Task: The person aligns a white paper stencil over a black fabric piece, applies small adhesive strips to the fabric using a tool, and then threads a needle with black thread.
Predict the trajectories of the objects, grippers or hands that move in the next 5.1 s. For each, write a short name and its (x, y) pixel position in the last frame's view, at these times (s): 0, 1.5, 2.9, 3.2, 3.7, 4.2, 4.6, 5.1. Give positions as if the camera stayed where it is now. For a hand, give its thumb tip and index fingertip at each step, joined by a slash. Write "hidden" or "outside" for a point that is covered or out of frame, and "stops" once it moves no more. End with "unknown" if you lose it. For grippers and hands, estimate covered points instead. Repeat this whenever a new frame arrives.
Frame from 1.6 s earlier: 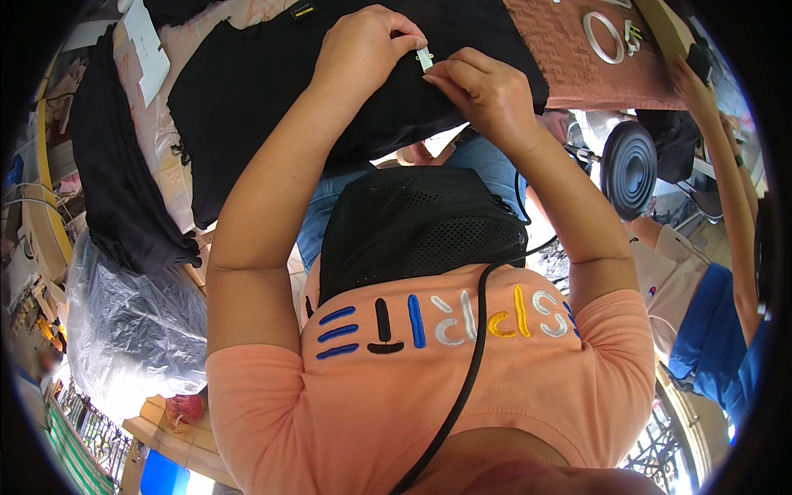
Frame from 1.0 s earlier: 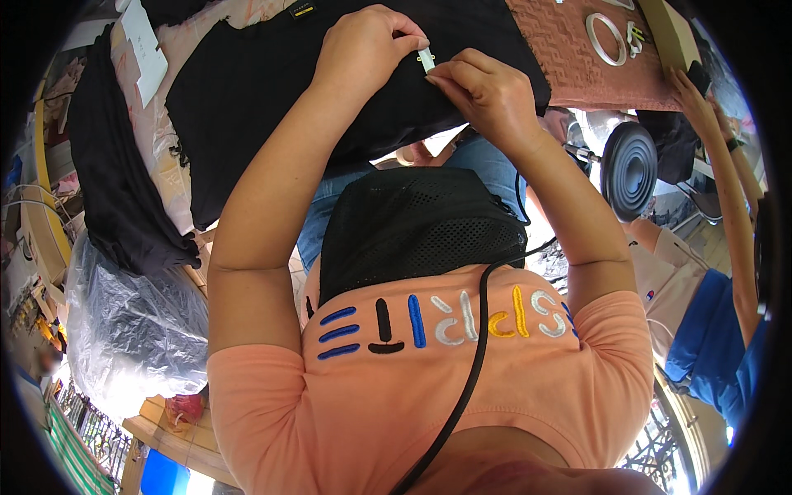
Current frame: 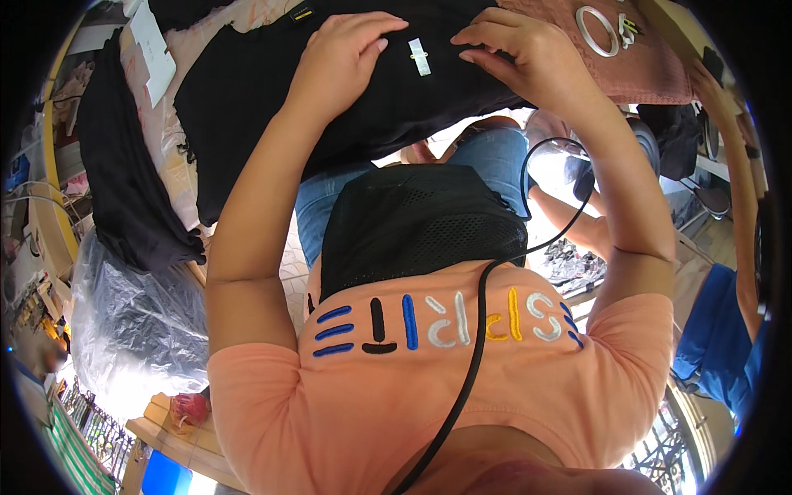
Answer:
black fabric piece with yellow label: (266, 93) (324, 65) (331, 56) stops
white tape roll: (598, 32) (598, 32) (598, 32) (598, 32) (596, 28) (573, 8) (580, 8) (587, 14)
left hand: (389, 46)/(404, 26) (167, 19)/(155, 22) (426, 118)/(442, 74) outside (443, 165)/(447, 114) (387, 109)/(385, 85) (392, 105)/(392, 87) (406, 105)/(404, 87)
right hand: (468, 64)/(458, 45) outside (459, 31)/outside (459, 31)/(456, 1) (586, 43)/(591, 30) (583, 22)/(581, 15) (557, 7)/outside (461, 15)/outside

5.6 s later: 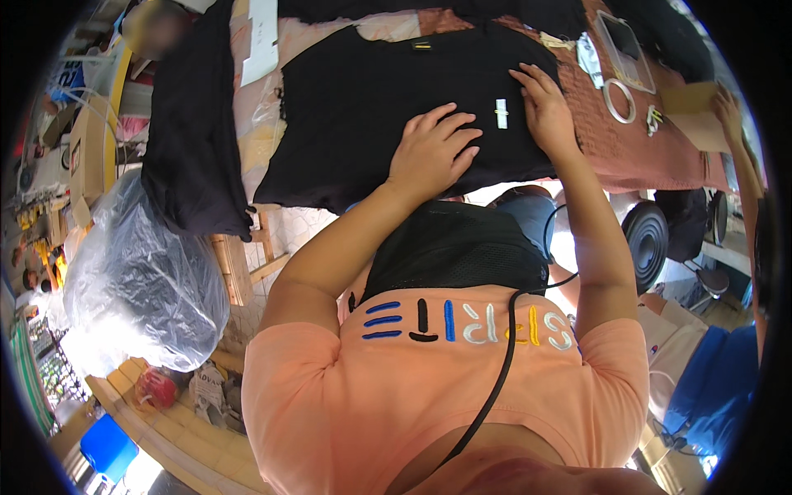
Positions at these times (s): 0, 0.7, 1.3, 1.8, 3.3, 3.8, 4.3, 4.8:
left hand: (471, 153)/(475, 136) (460, 149)/(467, 134) (460, 146)/(466, 134) (461, 148)/(467, 135) (471, 130)/(477, 110) (517, 93)/(513, 81) (516, 85)/(516, 70) (522, 95)/(524, 85)

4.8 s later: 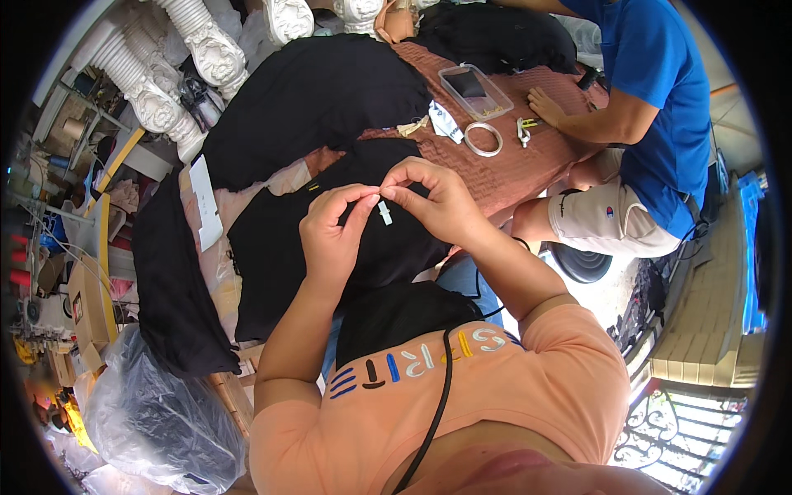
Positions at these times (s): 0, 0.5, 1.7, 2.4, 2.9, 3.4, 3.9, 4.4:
left hand: (373, 200)/(371, 192) (375, 208)/(371, 208) (430, 327)/(424, 56) (386, 194)/(391, 181) (400, 224)/(397, 217) (391, 242)/(387, 237) (370, 209)/(349, 184) (367, 213)/(347, 187)
right hand: (385, 195)/(386, 190) (403, 180)/(405, 174) (437, 178)/(441, 173) (444, 171)/(438, 170) (411, 219)/(407, 218) (402, 240)/(400, 237) (373, 166)/(374, 163) (400, 177)/(399, 175)

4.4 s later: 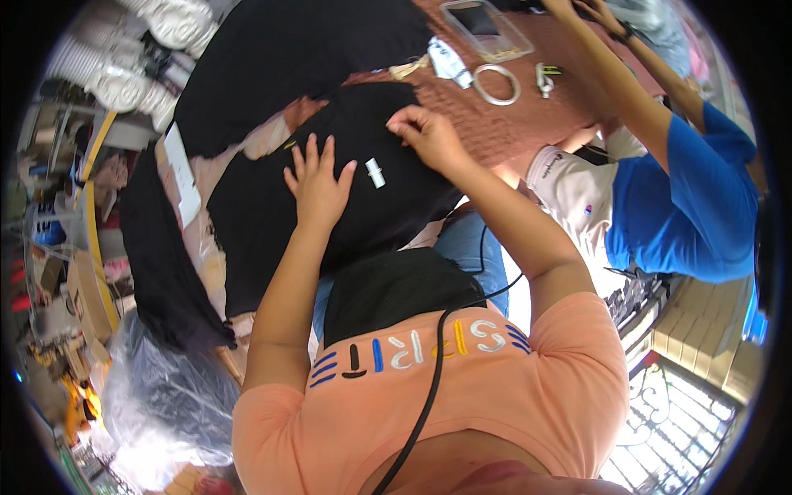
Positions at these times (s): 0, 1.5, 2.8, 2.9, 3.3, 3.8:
right hand: (390, 127)/(390, 124) (494, 82)/(490, 78) (422, 136)/(432, 134) (429, 127)/(436, 125) (485, 83)/(494, 81) (485, 86)/(494, 90)

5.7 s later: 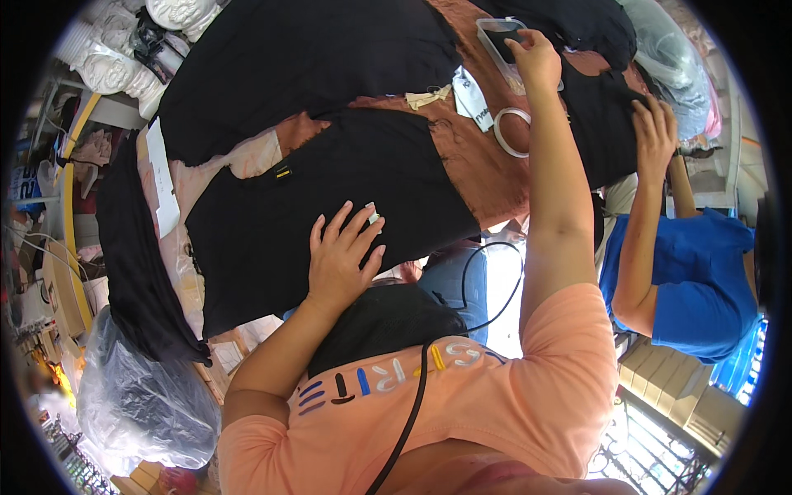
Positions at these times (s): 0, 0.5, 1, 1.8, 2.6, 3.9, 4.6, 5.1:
black thread spool: hidden hidden (542, 81) (427, 223) (400, 273) (363, 198) (196, 170) (95, 230)
right hand: (507, 41)/(516, 37) (533, 166)/(551, 158) (530, 94)/(558, 93) (424, 246)/(418, 214) (414, 254)/(411, 251) (396, 278)/(362, 256) (675, 210)/(657, 187) (722, 315)/(718, 295)

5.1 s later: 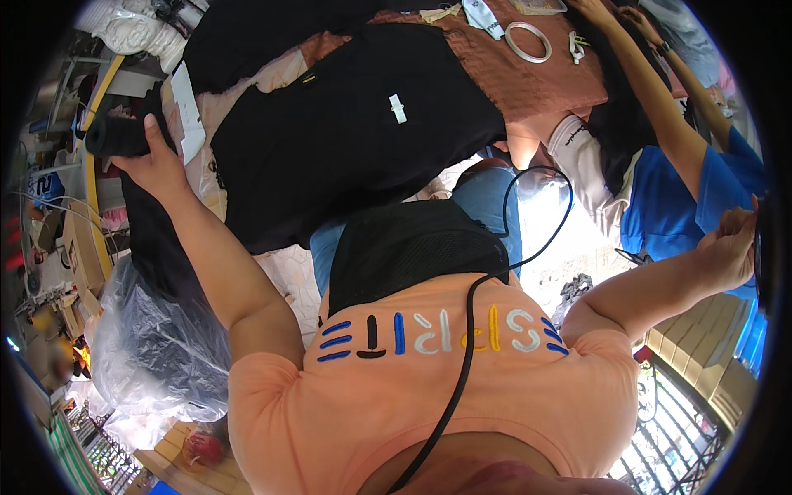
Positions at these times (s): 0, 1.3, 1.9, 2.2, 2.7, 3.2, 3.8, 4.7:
black thread spool: (121, 136) (325, 13) (362, 12) (356, 23) (372, 24) (385, 15) (403, 24) (402, 23)
yellow thread snips: (578, 45) (578, 45) (581, 47) (582, 48) (583, 49) (599, 65) (474, 47) (517, 54)
left hand: (151, 113)/(125, 128) (341, 19)/outside (387, 39)/(357, 15) (385, 48)/(358, 27) (394, 53)/(371, 32) (410, 46)/(388, 25) (414, 56)/(388, 26) (427, 102)/(416, 94)
right hand: (756, 212)/(748, 193) (608, 117)/(578, 129) (565, 39)/(574, 32) (561, 41)/(568, 38) (584, 51)/(589, 51) (599, 64)/(606, 64) (491, 52)/(493, 60) (516, 21)/(490, 25)

